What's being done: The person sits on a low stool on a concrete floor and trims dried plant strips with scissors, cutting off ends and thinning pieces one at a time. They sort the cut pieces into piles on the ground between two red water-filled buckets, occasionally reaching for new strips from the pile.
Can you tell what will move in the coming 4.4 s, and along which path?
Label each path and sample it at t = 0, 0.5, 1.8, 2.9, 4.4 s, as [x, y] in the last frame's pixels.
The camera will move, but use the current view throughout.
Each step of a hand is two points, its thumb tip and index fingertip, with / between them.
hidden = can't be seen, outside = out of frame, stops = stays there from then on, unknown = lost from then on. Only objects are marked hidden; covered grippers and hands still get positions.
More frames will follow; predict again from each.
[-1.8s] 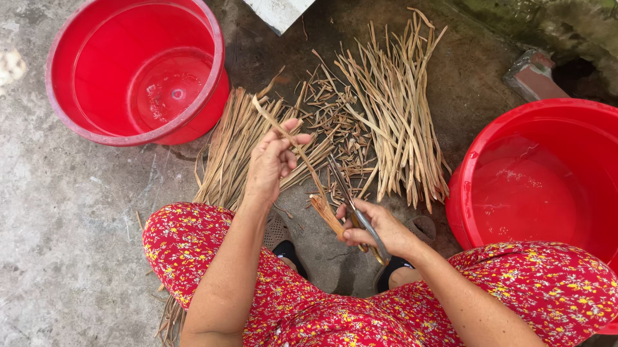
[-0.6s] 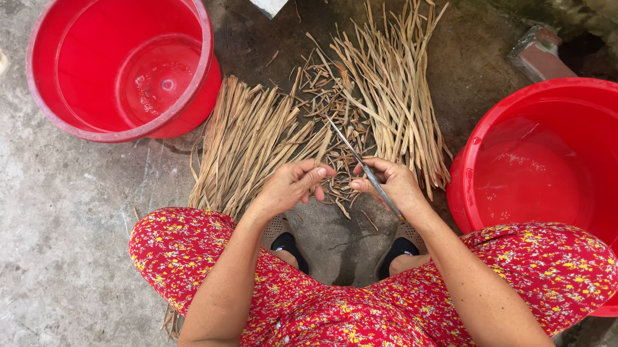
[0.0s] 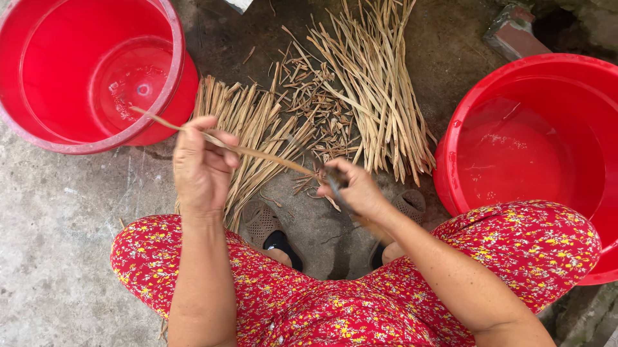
metal scissors: [337, 188] [462, 47] hidden [393, 165] [340, 200]
curved dried plant strip: [237, 149] [413, 66] stops
folded dried plant strip: hidden hidden [273, 154] [378, 146] [305, 203]
left hand: [196, 130]/[217, 120] [219, 121]/[221, 112] [270, 172]/[261, 168] [355, 241]/[350, 217] [321, 201]/[322, 193]
right hand: [313, 193]/[316, 173] [435, 59]/[451, 40] [515, 179]/[510, 175] [364, 185]/[377, 164] [322, 232]/[338, 180]

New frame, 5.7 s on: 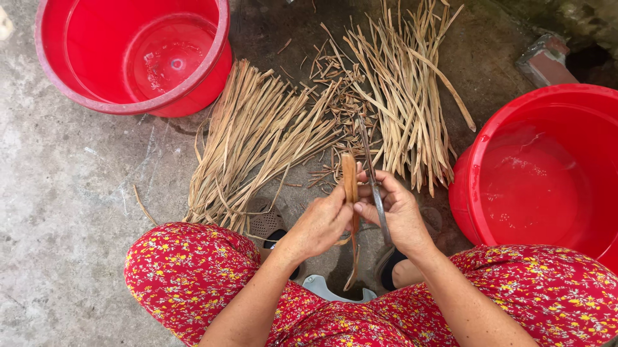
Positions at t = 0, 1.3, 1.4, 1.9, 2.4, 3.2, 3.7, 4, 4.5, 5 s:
metal scissors: [373, 181] [359, 193] [372, 185] [382, 184] [371, 183] [327, 185] [457, 79] [485, 96] [507, 117] [480, 120]
folded dried plant strip: [351, 193] [257, 141] [272, 135] [309, 184] [289, 182] [302, 142] [409, 73] hidden hidden hidden
wide orange-tan dried plant strip: hidden hidden hidden hidden hidden hidden hidden hidden [292, 148] [311, 167]
left hand: [350, 204]/[358, 170] [255, 132]/[277, 134] [268, 147]/[289, 150] [296, 196]/[305, 206] [280, 193]/[288, 204] [235, 123]/[231, 99] [258, 137]/[258, 125] [273, 155]/[268, 147] [296, 168]/[285, 153] [295, 174]/[284, 173]
right hand: [359, 207]/[361, 179] [350, 218]/[356, 181] [359, 207]/[366, 170] [373, 208]/[370, 170] [363, 202]/[358, 185] [311, 189]/[318, 172] [442, 93]/[451, 83] [468, 121]/[477, 103] [488, 139]/[499, 121] [468, 141]/[473, 121]

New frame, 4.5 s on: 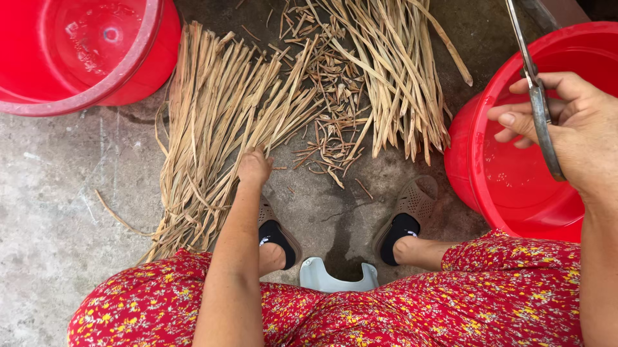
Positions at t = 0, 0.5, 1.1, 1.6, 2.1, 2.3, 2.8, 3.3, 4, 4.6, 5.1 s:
metal scissors: [534, 85] [500, 92] [412, 120] [404, 149] [383, 160] [370, 165] [354, 165] [388, 145] [363, 178] [365, 182] [371, 192]
wide orange-tan dried plant strip: [270, 130] [295, 148] [387, 115] [385, 127] [368, 137] [348, 142] [340, 170] [345, 198] [345, 200] [345, 204] [345, 211]
left hand: [278, 153]/[262, 137] [277, 159]/[265, 158] [344, 188]/[343, 188] [279, 163]/[286, 163] [356, 224]/[361, 216] [350, 232]/[356, 211] [297, 151]/[304, 120] [313, 170]/[320, 139] [326, 171]/[327, 164] [323, 171]/[321, 167] [330, 179]/[328, 174]
right hand: [509, 115]/[521, 89] [486, 119]/[490, 92] [390, 140]/[390, 116] [376, 155]/[384, 130] [362, 170]/[370, 131] [350, 183]/[356, 144] [340, 195]/[349, 159] [368, 177]/[378, 124] [351, 230]/[361, 157] [350, 218]/[355, 167] [348, 236]/[352, 168]

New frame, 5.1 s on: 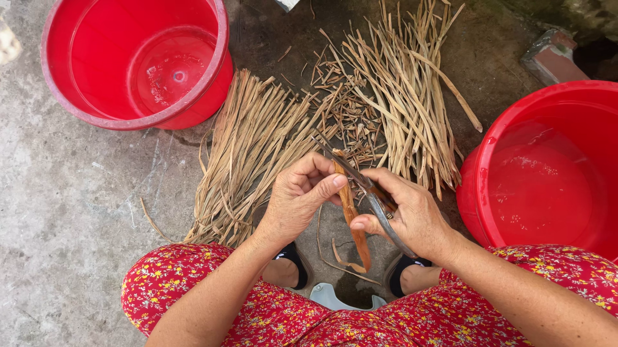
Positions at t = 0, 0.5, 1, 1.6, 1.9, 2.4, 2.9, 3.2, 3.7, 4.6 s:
metal scissors: [372, 193] [363, 190] [404, 190] [385, 227] [402, 158] [400, 155] [389, 183] [354, 194] [488, 74] [496, 108]
wide orange-tan dried plant strip: [351, 210] [350, 189] [377, 215] [293, 188] [317, 168] [339, 185] [305, 157] [258, 139] [400, 110] [400, 110]
thin dried plant strip: hidden hidden hidden hidden hidden hidden hidden hidden [328, 164] [314, 132]
left hand: [339, 179]/[338, 177] [323, 169]/[328, 162] [311, 156]/[330, 158] [282, 149]/[292, 152] [321, 179]/[331, 188] [336, 204]/[342, 214] [311, 171]/[324, 181] [243, 119]/[260, 113] [309, 159]/[314, 154] [323, 138]/[323, 129]
right hand: [351, 227]/[358, 174] [351, 212]/[347, 181] [390, 227]/[378, 198] [382, 252]/[369, 223] [390, 192]/[402, 146] [391, 186]/[404, 149] [372, 207]/[373, 166] [352, 219]/[351, 188] [463, 74]/[481, 59] [470, 124]/[480, 95]

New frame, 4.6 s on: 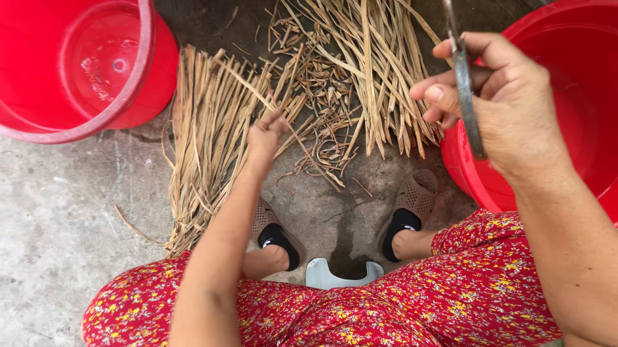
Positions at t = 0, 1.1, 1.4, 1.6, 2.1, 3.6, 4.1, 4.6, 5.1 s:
metal scissors: [461, 63] [327, 191] [329, 199] [358, 156] [332, 167] [450, 69] [426, 84] [382, 120] [325, 189]
thin dried plant strip: [274, 110] [140, 118] [138, 122] [177, 134] [303, 183] hidden hidden hidden hidden
long tan dried plant strip: hidden hidden hidden hidden hidden [281, 150] [266, 135] [364, 130] [314, 177]
left hand: [286, 116]/[284, 105] [130, 130]/[124, 106] [130, 129]/[130, 113] [180, 137]/[178, 128] [281, 198]/[292, 192] [271, 169]/[273, 162] [276, 128]/[270, 108] [321, 208]/[327, 192] [306, 180]/[313, 164]
right hand: [432, 88]/[441, 49] [325, 208]/[318, 208] [321, 213]/[319, 215] [341, 178]/[344, 164] [352, 183]/[335, 152] [421, 97]/[438, 65] [398, 106]/[407, 84] [348, 154]/[361, 123] [310, 210]/[314, 182]

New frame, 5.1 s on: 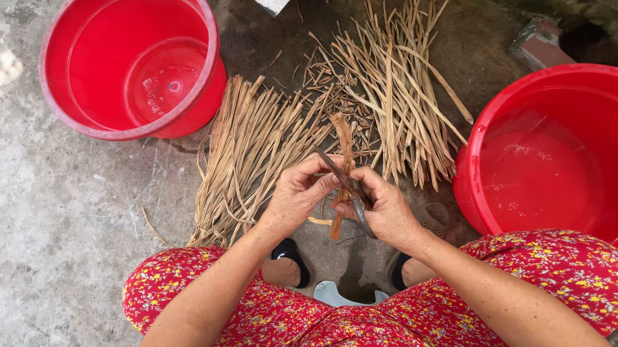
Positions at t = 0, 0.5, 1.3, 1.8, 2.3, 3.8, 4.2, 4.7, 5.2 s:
metal scissors: [351, 191] [376, 163] [383, 157] [332, 190] [373, 146] [354, 185] [357, 186] [355, 184] [432, 85]
long tan dried plant strip: [345, 178] [296, 163] [297, 155] [285, 124] [219, 167] [305, 234] [301, 243] [340, 224] [398, 104]
left hand: [339, 177]/[346, 165] [296, 162]/[301, 156] [288, 161]/[297, 146] [272, 130]/[279, 111] [34, 138]/[38, 140] [300, 155]/[307, 157] [310, 161]/[316, 161] [369, 235]/[368, 195] [356, 225]/[368, 205]
right hand: [337, 208]/[342, 185] [361, 197]/[371, 146] [365, 185]/[368, 158] [320, 212]/[320, 185] [366, 168]/[373, 144] [340, 210]/[352, 172] [343, 205]/[347, 184] [351, 203]/[340, 206] [401, 119]/[409, 95]

